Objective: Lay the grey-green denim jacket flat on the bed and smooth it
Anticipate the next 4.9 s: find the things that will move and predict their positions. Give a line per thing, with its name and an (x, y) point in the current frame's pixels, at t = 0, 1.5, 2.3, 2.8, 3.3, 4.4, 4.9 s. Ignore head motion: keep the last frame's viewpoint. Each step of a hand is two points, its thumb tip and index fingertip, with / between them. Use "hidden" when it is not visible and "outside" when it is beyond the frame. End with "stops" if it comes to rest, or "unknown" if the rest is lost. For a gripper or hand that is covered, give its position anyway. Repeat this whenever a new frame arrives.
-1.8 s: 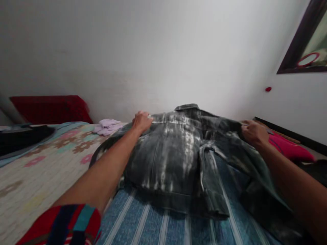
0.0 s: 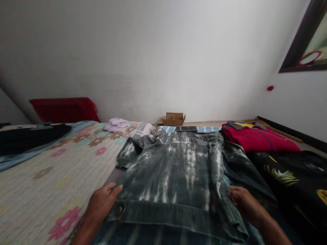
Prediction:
grey-green tie-dye denim jacket: (179, 174) (178, 176) (181, 174) (181, 170) (180, 162) (185, 159) (186, 157)
left hand: (123, 184)/(120, 193) (122, 198)/(120, 206) unknown
right hand: (226, 195)/(229, 198) (251, 185)/(245, 185) (261, 186)/(257, 188) (242, 169)/(241, 178) (226, 156)/(222, 160) (269, 135)/(281, 144) unknown

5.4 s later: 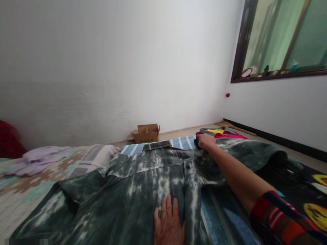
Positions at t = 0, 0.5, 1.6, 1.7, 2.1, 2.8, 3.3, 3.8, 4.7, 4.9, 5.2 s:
grey-green tie-dye denim jacket: (153, 203) (156, 195) (152, 193) (152, 193) (152, 193) (152, 193) (152, 193) (152, 193) (157, 241) (158, 241) (156, 236)
left hand: (178, 224)/(175, 200) (189, 221)/(176, 202) (191, 222)/(177, 202) (191, 223)/(178, 203) (192, 225)/(179, 203) (199, 225)/(182, 202) outside/(152, 234) unknown

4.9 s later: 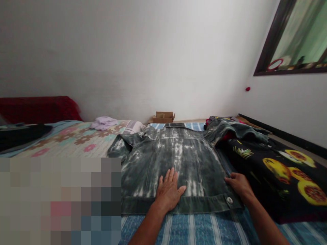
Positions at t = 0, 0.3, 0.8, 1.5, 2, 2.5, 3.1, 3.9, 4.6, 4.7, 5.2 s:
left hand: (184, 187)/(177, 173) (183, 187)/(176, 173) (182, 188)/(176, 173) (180, 191)/(176, 174) (178, 159)/(170, 153) (173, 150)/(165, 147) (170, 145)/(162, 141) (168, 144)/(160, 141) (170, 153)/(163, 148) (171, 156)/(164, 150) unknown
right hand: (224, 178)/(225, 182) (225, 179)/(227, 184) (229, 178)/(227, 179) (200, 172)/(205, 164) (200, 173)/(205, 165) (200, 174)/(205, 165) (201, 176)/(207, 167) (202, 174)/(207, 166) stops

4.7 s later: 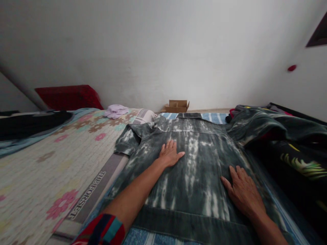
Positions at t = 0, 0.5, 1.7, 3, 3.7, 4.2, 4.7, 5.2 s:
right hand: (223, 179)/(230, 168) (224, 179)/(231, 169) (226, 176)/(233, 169) (222, 174)/(229, 164) (222, 173)/(229, 164) (223, 174)/(228, 164) (223, 174)/(229, 164) (220, 152)/(229, 149)

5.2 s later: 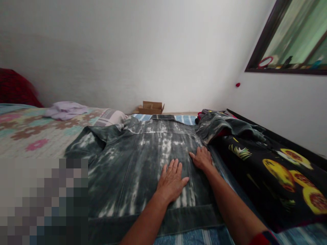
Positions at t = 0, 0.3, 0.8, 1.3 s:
right hand: (190, 152)/(198, 148) (191, 153)/(199, 149) (193, 154)/(199, 153) (185, 171)/(189, 162)

